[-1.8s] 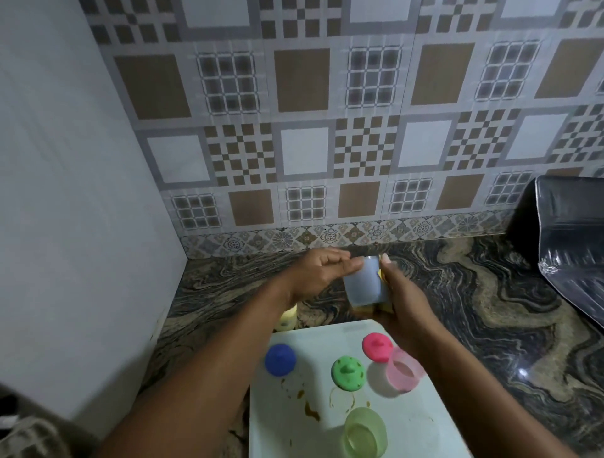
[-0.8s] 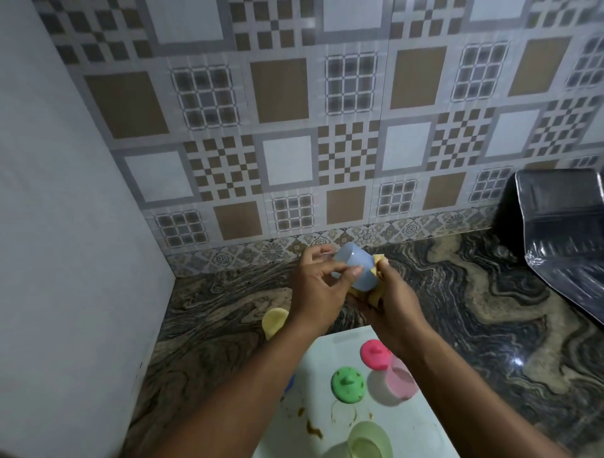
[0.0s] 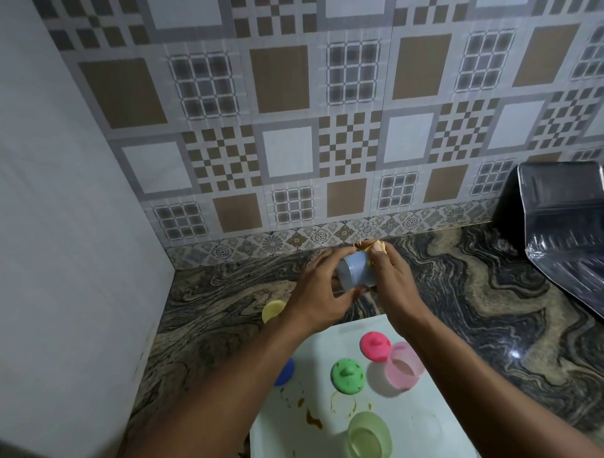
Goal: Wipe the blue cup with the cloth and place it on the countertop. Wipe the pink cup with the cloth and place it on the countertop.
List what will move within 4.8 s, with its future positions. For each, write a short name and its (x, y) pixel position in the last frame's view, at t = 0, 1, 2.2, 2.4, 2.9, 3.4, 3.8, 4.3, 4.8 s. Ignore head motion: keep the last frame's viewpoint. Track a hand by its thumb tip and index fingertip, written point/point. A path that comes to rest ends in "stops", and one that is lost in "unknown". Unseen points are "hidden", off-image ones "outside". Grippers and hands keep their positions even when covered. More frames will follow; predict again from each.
translucent blue cup: (357, 270) (355, 271) (317, 298) (318, 304) stops
yellow-brown cloth: (374, 248) (372, 247) (365, 287) (366, 289) (358, 307) (327, 333) (331, 326) (338, 312) (347, 305)
blue lid: (284, 372) (284, 372) (284, 372) (284, 372) (284, 372) (285, 360) (294, 323) (321, 321) (335, 331)
left hand: (366, 287)/(353, 247) (360, 288)/(344, 248) (319, 313)/(317, 279) (320, 319)/(320, 289) (294, 329)/(290, 323) (283, 352)/(278, 356) (286, 319)/(287, 323) (317, 319)/(321, 306) (330, 329)/(326, 324)
right hand: (375, 244)/(359, 252) (374, 242)/(357, 250) (369, 264)/(356, 274) (369, 269)/(355, 279) (357, 296)/(348, 299) (321, 322)/(321, 340) (335, 333)/(316, 325) (337, 303)/(325, 315) (338, 299)/(332, 316)

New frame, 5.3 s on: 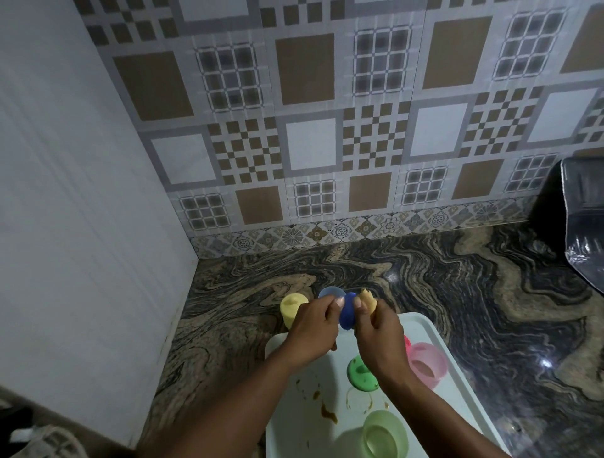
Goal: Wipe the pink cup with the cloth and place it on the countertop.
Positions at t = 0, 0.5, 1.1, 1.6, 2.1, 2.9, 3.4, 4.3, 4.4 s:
yellow-brown cloth: (367, 300) (370, 307) (382, 301) (381, 300) (379, 304) (460, 310) (465, 348) (433, 351) (430, 345)
blue lid: (347, 311) (339, 300) (331, 286) (338, 296) stops
translucent pink cup: (427, 365) (427, 365) (427, 365) (427, 365) (427, 365) (427, 365) (445, 356) (432, 319) (434, 315)
left hand: (339, 295)/(339, 317) (327, 286)/(333, 306) (323, 276)/(314, 290) (338, 285)/(328, 282) (336, 289)/(330, 292) (400, 315)/(399, 304) (443, 351)/(441, 347) (423, 296)/(429, 300) (430, 293)/(431, 298)
right hand: (358, 298)/(356, 312) (373, 295)/(365, 314) (382, 293)/(377, 300) (380, 291)/(375, 295) (379, 295)/(375, 300) (466, 288)/(454, 293) (474, 341)/(453, 333) (435, 303)/(402, 316) (451, 293)/(419, 303)

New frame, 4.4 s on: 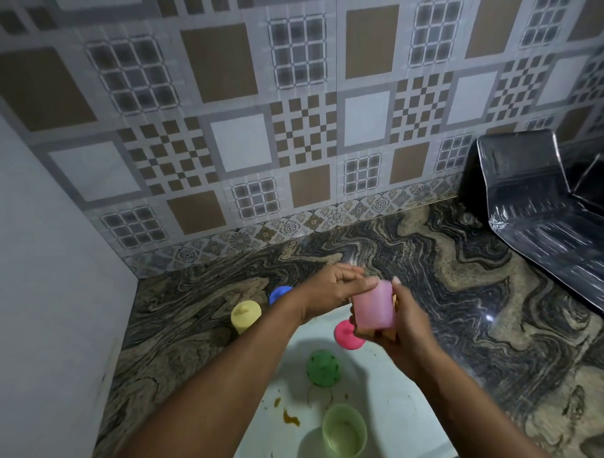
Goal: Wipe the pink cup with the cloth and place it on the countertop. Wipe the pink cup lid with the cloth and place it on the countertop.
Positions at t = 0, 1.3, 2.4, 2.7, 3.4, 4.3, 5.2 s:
yellow-brown cloth: (377, 331) (383, 291) (367, 251) (369, 251) (366, 255) (383, 294) (389, 321)
translucent pink cup: (373, 305) (366, 264) (358, 274) (361, 275) (358, 280) (322, 280) (317, 280)
left hand: (371, 282)/(374, 285) (358, 262)/(358, 254) (373, 297)/(351, 249) (370, 296)/(357, 248) (369, 302)/(355, 252) (328, 293)/(327, 255) (350, 330)/(343, 324)
right hand: (390, 278)/(364, 292) (393, 267)/(364, 269) (379, 255)/(362, 259) (381, 254)/(362, 256) (378, 256)/(360, 264) (381, 276)/(373, 283) (388, 319)/(378, 325)

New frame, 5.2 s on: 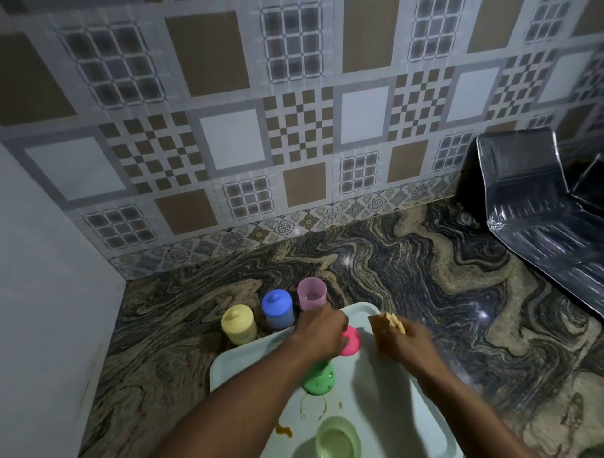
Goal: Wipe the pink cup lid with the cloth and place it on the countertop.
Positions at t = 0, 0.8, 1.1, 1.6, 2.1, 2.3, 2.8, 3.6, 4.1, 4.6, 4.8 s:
yellow-brown cloth: (386, 327) (374, 326) (377, 308) (369, 307) (371, 297) (367, 304) (364, 309) (362, 278) (364, 282) (362, 291) (358, 296)
bright pink lid: (348, 341) (338, 301) (353, 299) (357, 329) (355, 309) (352, 327) (347, 312) (350, 295) (346, 283) (341, 285) (337, 295)
left hand: (346, 336)/(338, 329) (334, 298)/(329, 299) (348, 300)/(344, 299) (350, 298)/(345, 304) (355, 294)/(347, 283) (349, 262)/(349, 297) (324, 253)/(335, 277) (336, 240)/(347, 266) (311, 236)/(327, 250) (303, 243)/(321, 256) (330, 241)/(341, 268)
right hand: (384, 324)/(375, 330) (378, 328)/(361, 322) (385, 285)/(356, 289) (355, 306)/(361, 307) (364, 295)/(366, 294) (355, 306)/(359, 301) (358, 300)/(362, 304) (356, 274)/(360, 280) (358, 276)/(361, 284) (353, 284)/(358, 290) (352, 280)/(359, 285)

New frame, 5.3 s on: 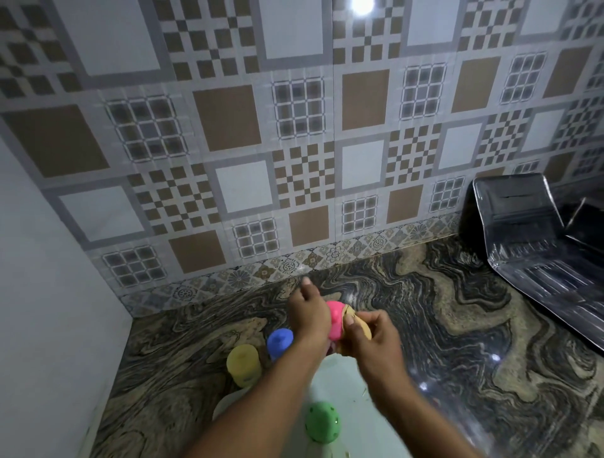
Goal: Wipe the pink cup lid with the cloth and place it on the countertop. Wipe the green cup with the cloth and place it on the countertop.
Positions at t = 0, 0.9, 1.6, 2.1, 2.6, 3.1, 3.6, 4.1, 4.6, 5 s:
yellow-brown cloth: (358, 323) (363, 317) (358, 336) (361, 340) (374, 360) (391, 417) (384, 397) (380, 354) (383, 361) (380, 359)
bright pink lid: (336, 320) (316, 307) (319, 322) (318, 325) (322, 331) (321, 338) stops
translucent green cup: outside outside outside outside outside outside (342, 411) (363, 361) (357, 344) (361, 332)
left hand: (307, 278)/(325, 292) (316, 310)/(315, 299) (322, 319)/(318, 312) (320, 322)/(316, 317) (326, 332)/(321, 318) outside/(355, 449) outside/(340, 394) (370, 381)/(369, 342) (382, 338)/(375, 338) (372, 325)/(374, 331)
right hand: (345, 316)/(352, 321) (367, 304)/(367, 313) (364, 329)/(368, 332) (367, 333)/(373, 339) (379, 328)/(362, 346) (390, 390)/(382, 398) (396, 381)/(386, 388) (388, 339)/(360, 348) (373, 333)/(352, 333) (376, 321)/(349, 327)

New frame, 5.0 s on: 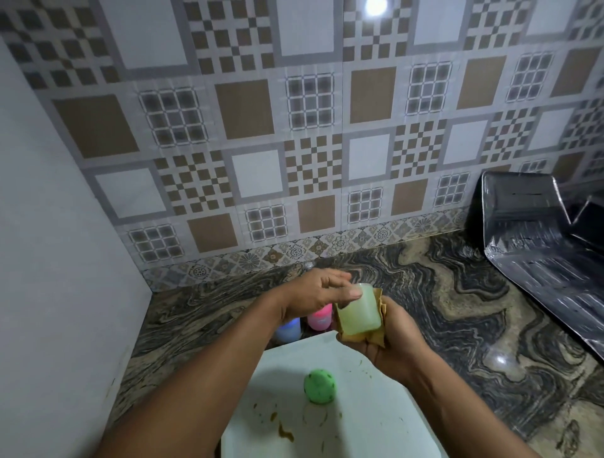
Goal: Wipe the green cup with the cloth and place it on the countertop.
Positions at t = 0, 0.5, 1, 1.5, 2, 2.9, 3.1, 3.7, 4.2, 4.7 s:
yellow-brown cloth: (373, 328) (372, 321) (373, 321) (381, 303) (377, 290) (361, 274) stops
translucent green cup: (359, 309) (355, 301) (357, 303) (362, 278) (358, 293) (353, 296) (353, 298) (355, 302) stops
left hand: (364, 292)/(367, 299) (365, 280)/(368, 284) (357, 285)/(362, 286) (359, 287)/(353, 278) (357, 315)/(351, 276) (363, 314)/(348, 272) (365, 308)/(348, 275) (361, 322)/(353, 271) (363, 315)/(348, 278) (362, 322)/(343, 272)
right hand: (370, 294)/(346, 299) (371, 285)/(349, 293) (369, 286)/(348, 293) (379, 282)/(359, 277) (380, 273)/(358, 280) (372, 270)/(351, 277) (371, 272)/(354, 286) stops

